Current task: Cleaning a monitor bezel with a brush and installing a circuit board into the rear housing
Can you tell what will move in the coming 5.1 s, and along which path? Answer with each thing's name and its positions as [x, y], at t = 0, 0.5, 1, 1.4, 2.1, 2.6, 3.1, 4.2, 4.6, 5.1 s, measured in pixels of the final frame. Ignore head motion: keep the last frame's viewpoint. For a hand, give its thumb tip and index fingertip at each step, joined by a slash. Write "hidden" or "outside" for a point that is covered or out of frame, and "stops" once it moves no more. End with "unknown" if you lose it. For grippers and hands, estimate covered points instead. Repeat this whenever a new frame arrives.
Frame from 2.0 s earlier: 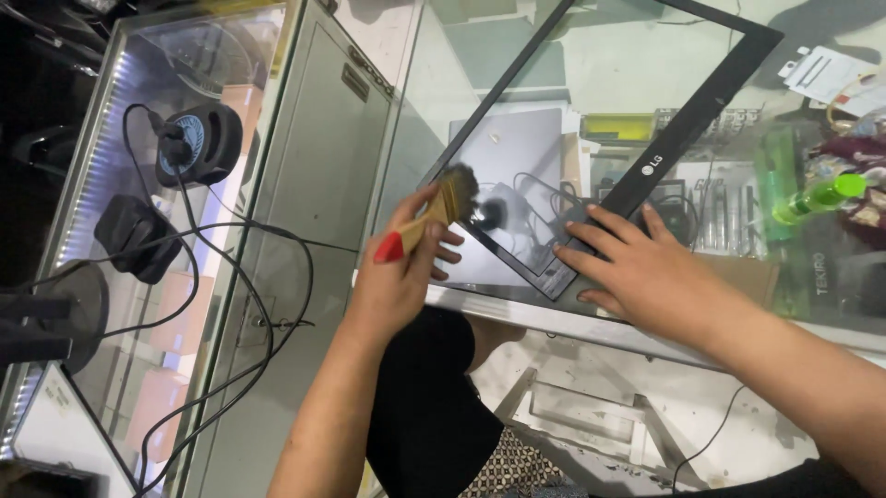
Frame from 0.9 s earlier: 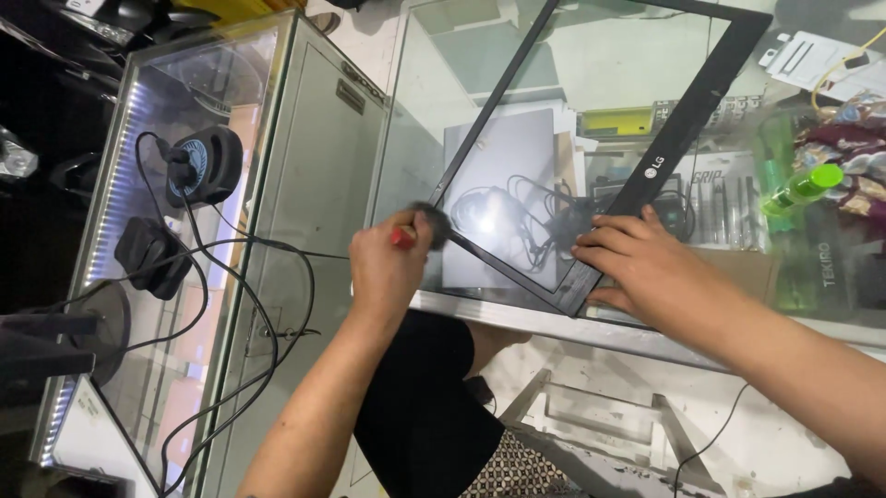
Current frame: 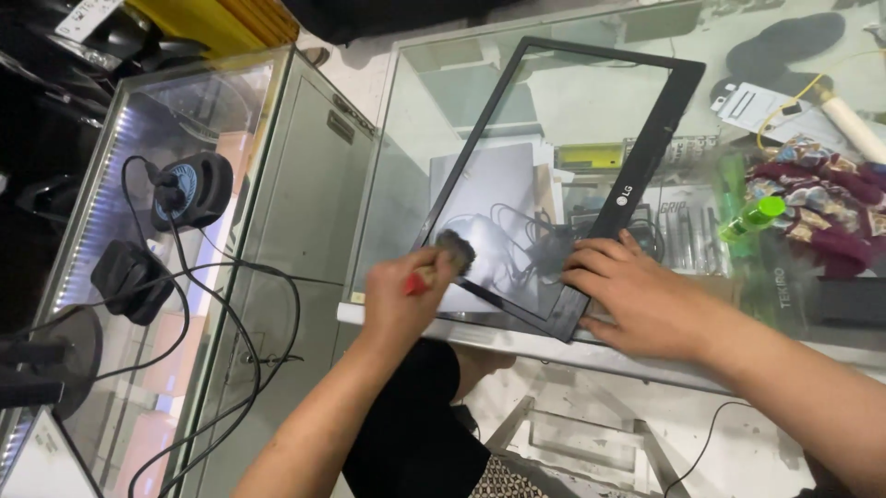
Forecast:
black LG monitor bezel: [561, 180] [552, 192] [578, 177] [581, 184] [587, 185] [575, 194] [554, 189] [567, 186] [568, 190] [556, 190]
red-tipped wooden paintbrush: [438, 267] [403, 251] [468, 298] [469, 256] [462, 110] [453, 142] [470, 271] [423, 164] [436, 128] [462, 262]
left hand: [447, 261]/[446, 261] [383, 247]/[376, 218] [487, 279]/[457, 305] [479, 240]/[448, 261] [468, 98]/[454, 112] [466, 133]/[462, 138] [480, 260]/[481, 277] [424, 143]/[426, 168] [435, 117]/[420, 145] [462, 245]/[477, 251]
right hand: [581, 327]/[568, 286] [559, 345]/[549, 294] [592, 338]/[554, 312] [590, 336]/[555, 318] [582, 326]/[564, 325] [580, 323]/[565, 325] [584, 330]/[551, 318] [580, 333]/[555, 320] [581, 329]/[556, 319] [586, 314]/[577, 299]

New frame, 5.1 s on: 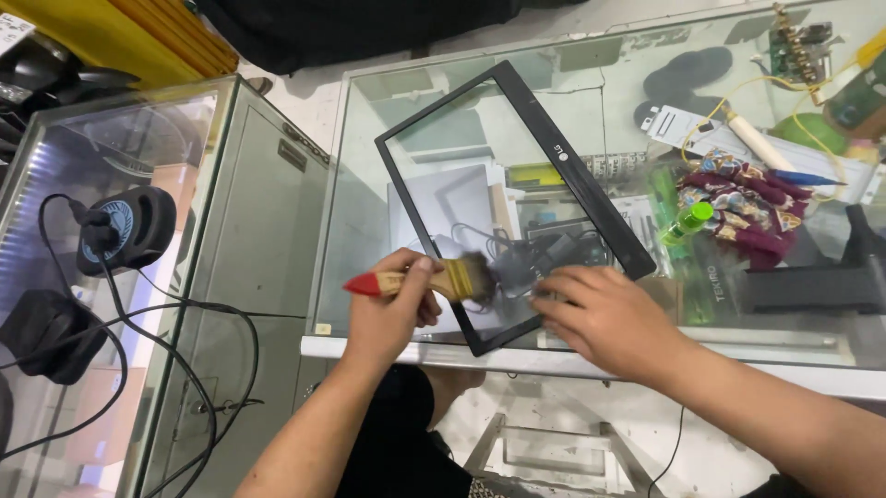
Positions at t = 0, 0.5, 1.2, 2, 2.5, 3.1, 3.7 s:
black LG monitor bezel: [509, 208] [477, 215] [465, 214] [461, 217] [452, 224] [425, 182] [459, 227]
red-tipped wooden paintbrush: [426, 281] [408, 280] [518, 89] [391, 255] [366, 225] [264, 215] [337, 215]
left hand: [425, 264]/[440, 269] [411, 258]/[424, 272] [518, 65]/[512, 93] [394, 212]/[397, 239] [361, 240]/[364, 231] [269, 217]/[275, 207] [349, 202]/[353, 216]
right hand: [547, 323]/[538, 309] [562, 327]/[560, 312] [564, 355]/[540, 321] [567, 341]/[550, 318] [564, 213]/[513, 206] [458, 271]/[450, 237] [459, 310]/[452, 274]

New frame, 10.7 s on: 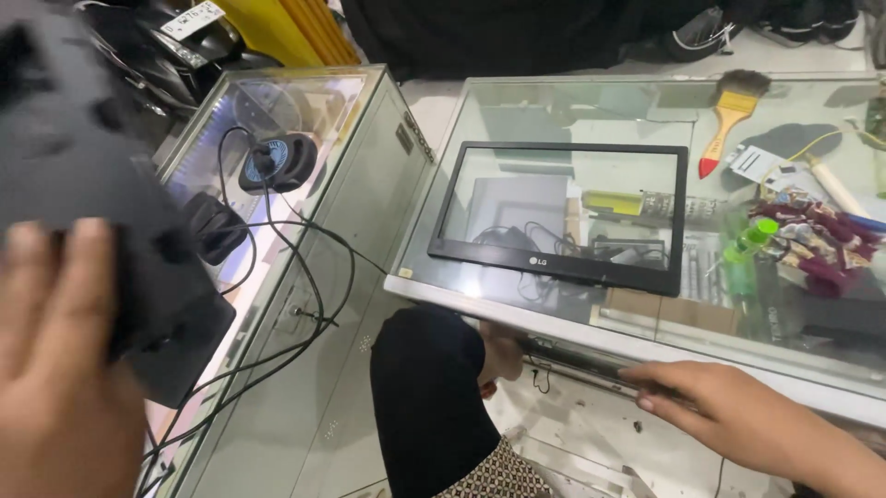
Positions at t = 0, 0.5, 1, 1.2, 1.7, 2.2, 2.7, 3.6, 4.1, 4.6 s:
black LG monitor bezel: [561, 214] [561, 214] [561, 214] [490, 202] [493, 206] [544, 168] [555, 131] [570, 116] stops
black monitor rear housing: hidden [565, 225] [617, 243] [639, 229] [664, 230] [624, 387] [639, 406] [553, 313] [518, 265] [529, 254]
small green spray bottle: [749, 241] [749, 241] [749, 241] [749, 241] [749, 241] [749, 241] [749, 241] [749, 241] [749, 241] outside
right hand: [644, 400]/[620, 380] [672, 309]/[654, 280] [711, 308]/[718, 283] [749, 291]/[747, 261] [833, 295]/[827, 259] [790, 358]/[750, 334] [784, 373]/[735, 359] [783, 264]/[738, 272] [726, 235]/[758, 202] outside

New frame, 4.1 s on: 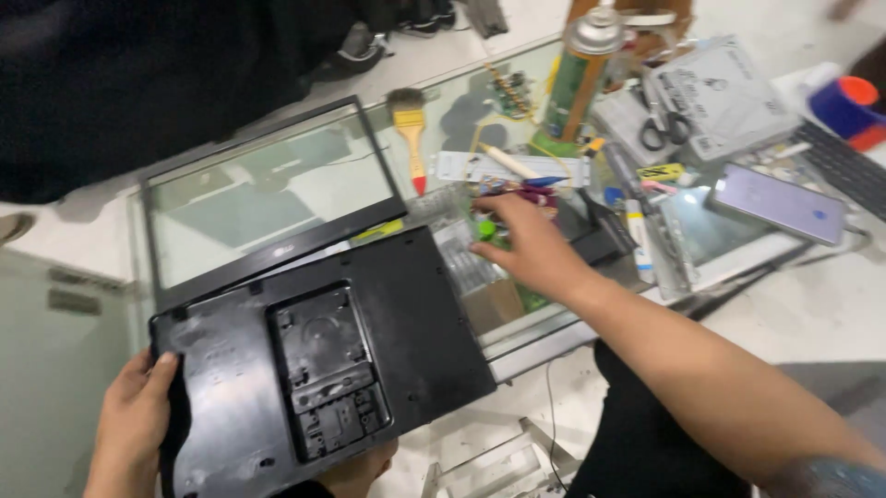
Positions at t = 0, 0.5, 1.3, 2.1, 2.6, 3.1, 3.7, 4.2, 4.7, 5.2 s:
black monitor rear housing: [321, 367] [334, 332] [358, 338] [354, 341] [351, 328] [360, 324] [360, 333] [365, 315] stops
small green spray bottle: [486, 228] [624, 200] [715, 206] [726, 203] [726, 203] [726, 203] [726, 203] [726, 203] hidden hidden
narrow button circuit strip: [505, 91] [505, 91] [505, 91] [505, 91] hidden hidden [455, 157] [482, 266] stops
green circuit board: [511, 95] [511, 95] [511, 95] [511, 95] [511, 95] [511, 95] [511, 95] [511, 95] [532, 86] [441, 115]
left hand: [170, 359]/[184, 351] [210, 327]/[184, 343] [239, 330]/[201, 333] [235, 326]/[194, 320] [244, 327]/[199, 315] [231, 331]/[210, 326] [231, 331]/[212, 325] [232, 331]/[211, 325] [233, 329]/[213, 319] [219, 327]/[170, 311]
right hand: [472, 246]/[476, 207] [610, 197]/[620, 165] [703, 202]/[720, 176] [582, 127]/[583, 105] [539, 92]/[548, 90] [501, 84]/[499, 82] [496, 191]/[497, 183] [523, 253]/[539, 245] [504, 75]/[543, 66] [436, 107]/[443, 111]

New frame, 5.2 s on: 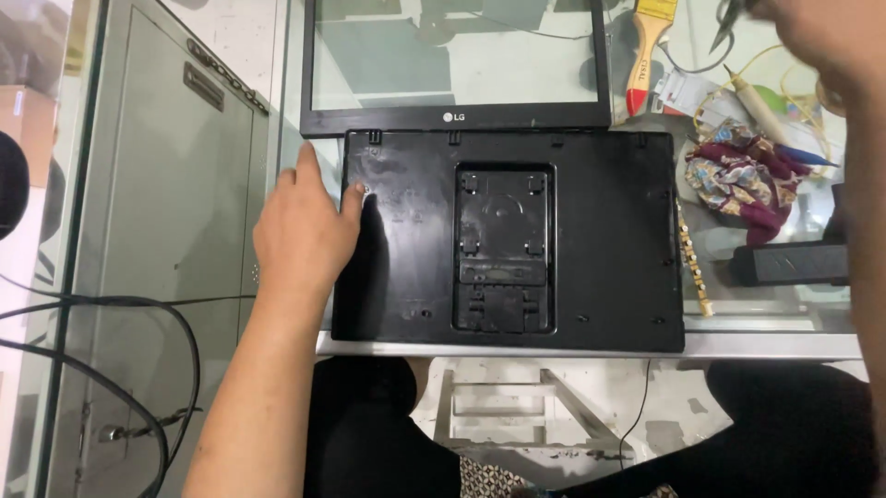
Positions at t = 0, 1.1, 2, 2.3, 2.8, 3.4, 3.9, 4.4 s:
green circuit board: [728, 19] [557, 259] [444, 194] [458, 217] [526, 259] [496, 252] [501, 239] [500, 237]
left hand: [355, 187]/[307, 148] [565, 289]/[575, 223] [427, 179]/[425, 167] [455, 194]/[453, 185] [507, 274]/[511, 261] [475, 290]/[488, 258] [480, 267]/[495, 232] [476, 248]/[495, 229]
right hand: [733, 5]/[737, 14] [604, 266]/[593, 214] [624, 220]/[610, 200] [613, 254]/[595, 228] [567, 266]/[546, 224] [537, 280]/[527, 253] [535, 259]/[527, 238] [538, 248]/[525, 231]

